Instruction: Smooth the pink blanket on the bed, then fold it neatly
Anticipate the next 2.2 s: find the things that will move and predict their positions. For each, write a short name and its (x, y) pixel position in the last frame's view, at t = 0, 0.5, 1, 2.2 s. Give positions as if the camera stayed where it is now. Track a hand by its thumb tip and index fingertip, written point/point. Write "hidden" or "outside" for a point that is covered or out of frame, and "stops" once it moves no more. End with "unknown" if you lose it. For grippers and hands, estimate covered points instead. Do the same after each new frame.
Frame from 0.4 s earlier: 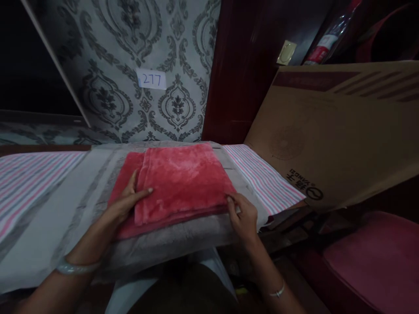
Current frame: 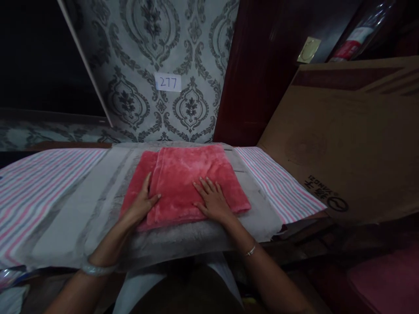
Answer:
left hand: (162, 191)/(151, 171) (194, 169)/(193, 153) (192, 173)/(188, 163) unknown
right hand: (192, 202)/(192, 183) (196, 161)/(196, 150) (197, 167)/(198, 158) (169, 180)/(170, 168)

